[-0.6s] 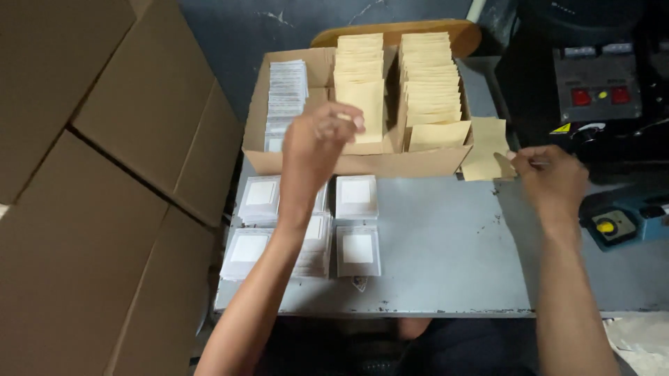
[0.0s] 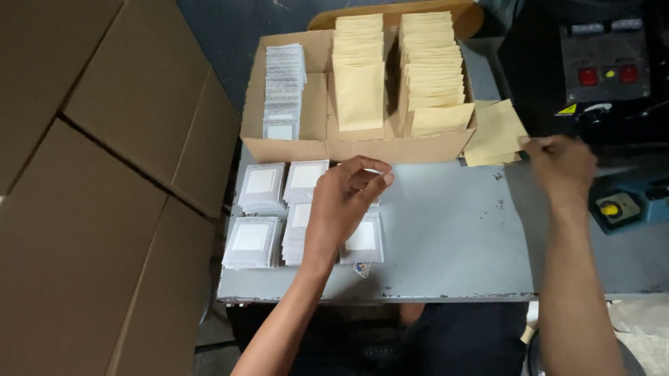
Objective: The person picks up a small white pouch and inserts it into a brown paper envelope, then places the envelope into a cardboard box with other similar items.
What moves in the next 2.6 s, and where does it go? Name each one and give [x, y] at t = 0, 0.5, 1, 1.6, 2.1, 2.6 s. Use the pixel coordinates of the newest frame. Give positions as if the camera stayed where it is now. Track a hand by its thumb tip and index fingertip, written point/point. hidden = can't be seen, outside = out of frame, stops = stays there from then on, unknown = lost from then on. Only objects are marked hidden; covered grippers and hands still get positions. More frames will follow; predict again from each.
brown paper envelope: [494, 131] [511, 99] [372, 146] [423, 119] [410, 139] [392, 146]
left hand: [392, 178]/[390, 176] [394, 184]/[391, 170] [359, 156]/[358, 152] [402, 129]/[366, 92] [387, 147]/[375, 123] [365, 139]/[363, 137]
right hand: [523, 140]/[527, 147] [552, 111]/[562, 103] [404, 150]/[410, 106] [458, 113]/[463, 119] [429, 138]/[438, 116] [420, 153]/[425, 124]

